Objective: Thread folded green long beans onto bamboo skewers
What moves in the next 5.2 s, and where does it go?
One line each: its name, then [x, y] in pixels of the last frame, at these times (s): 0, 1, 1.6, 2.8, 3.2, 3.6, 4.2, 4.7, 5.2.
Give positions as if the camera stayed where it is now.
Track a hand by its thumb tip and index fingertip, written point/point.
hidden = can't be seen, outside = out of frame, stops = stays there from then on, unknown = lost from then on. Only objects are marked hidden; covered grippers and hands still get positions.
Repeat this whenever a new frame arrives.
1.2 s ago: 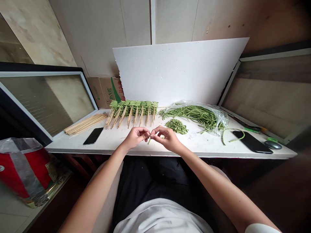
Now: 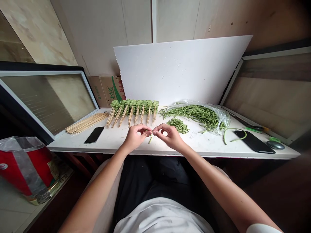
bamboo skewer threaded with green bean pieces: [148, 133] [147, 133] [149, 133] [150, 131] [146, 134] [149, 124] [155, 119] stops
short green bean piece: hidden hidden [182, 126] [155, 130] [163, 121] [172, 116] stops
left hand: [153, 131]/[151, 132] [146, 124]/[149, 130] [149, 129]/[147, 134] [152, 131]/[152, 129] [134, 135]/[135, 136] [136, 128]/[137, 128] [138, 124]/[138, 123] stops
right hand: [153, 133]/[153, 133] [173, 118]/[173, 122] [182, 125]/[184, 128] [155, 130]/[156, 131] [163, 124]/[163, 122] [172, 116]/[172, 115] [175, 113]/[172, 114] stops

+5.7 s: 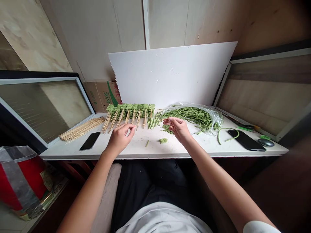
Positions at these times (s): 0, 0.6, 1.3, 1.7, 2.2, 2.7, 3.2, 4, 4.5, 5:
bamboo skewer threaded with green bean pieces: [151, 122] [153, 124] [145, 120] [146, 122] [147, 122] [147, 123] [149, 123] [149, 123] [151, 123] [154, 125]
short green bean piece: [147, 144] [147, 144] [147, 144] [153, 138] [162, 130] [163, 121] [165, 121] [164, 121] [165, 119] [162, 123]
right hand: [169, 118]/[167, 120] [162, 122]/[162, 125] [153, 140]/[148, 138] [151, 143]/[149, 144] [161, 124]/[161, 124] [165, 120]/[163, 119] [166, 119]/[163, 120] [166, 119]/[164, 121] [167, 119]/[165, 121] [162, 123]/[161, 124]

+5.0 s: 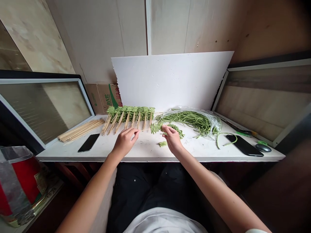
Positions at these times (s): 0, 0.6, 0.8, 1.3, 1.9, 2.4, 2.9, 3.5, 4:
short green bean piece: hidden hidden [161, 142] [167, 123] [165, 123] [165, 123] [165, 125] [164, 124] [168, 122]
left hand: [137, 133]/[140, 134] [133, 130]/[135, 130] [132, 130]/[134, 129] [132, 129]/[134, 129] [133, 130]/[135, 130] [133, 131]/[136, 131] [133, 131]/[136, 131] [134, 132]/[137, 132] [137, 133]/[139, 132]
right hand: [162, 126]/[161, 128] [161, 141]/[160, 143] [162, 143]/[161, 143] [167, 123]/[166, 123] [168, 122]/[165, 122] [168, 122]/[165, 123] [167, 122]/[165, 125] [167, 124]/[164, 126] [169, 122]/[167, 122]

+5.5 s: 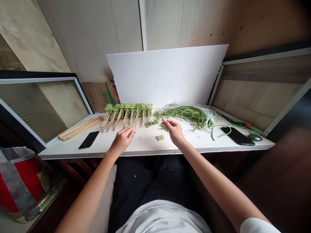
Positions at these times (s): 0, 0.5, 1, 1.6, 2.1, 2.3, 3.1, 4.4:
short green bean piece: hidden hidden hidden hidden [163, 124] [165, 120] [161, 117] [162, 115]
left hand: [134, 131]/[138, 129] [137, 134]/[143, 130] [133, 131]/[138, 128] [133, 131]/[137, 128] [133, 130]/[137, 128] [133, 130]/[137, 128] [134, 126]/[138, 124] [136, 124]/[140, 122]
right hand: [164, 120]/[163, 122] [163, 120]/[164, 124] [164, 120]/[159, 123] [162, 134]/[160, 135] [162, 124]/[162, 125] [165, 121]/[163, 119] [163, 117]/[161, 118] [162, 115]/[162, 115]

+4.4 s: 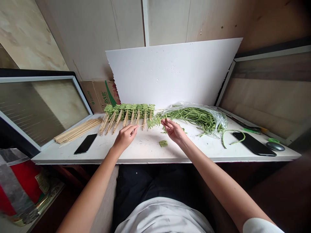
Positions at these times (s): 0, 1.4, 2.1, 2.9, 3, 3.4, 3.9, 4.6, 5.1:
short green bean piece: hidden hidden [162, 142] [165, 123] [165, 122] [165, 121] [165, 121] [166, 121] [165, 123]
right hand: [166, 119]/[165, 119] [163, 121]/[163, 123] [163, 141]/[162, 142] [167, 122]/[165, 122] [167, 121]/[165, 121] [166, 120]/[166, 120] [166, 120]/[165, 121] [167, 120]/[167, 121] [165, 122]/[165, 123]

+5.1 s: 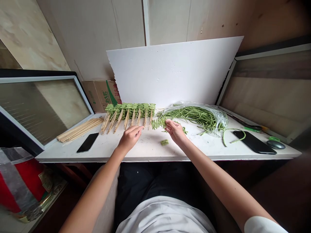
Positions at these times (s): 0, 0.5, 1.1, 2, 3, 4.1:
short green bean piece: hidden hidden [165, 130] [168, 120] stops
right hand: [166, 121]/[166, 121] [164, 136]/[164, 135] [165, 131]/[165, 130] [170, 119]/[169, 118] [168, 119]/[167, 119] [166, 120]/[166, 121]

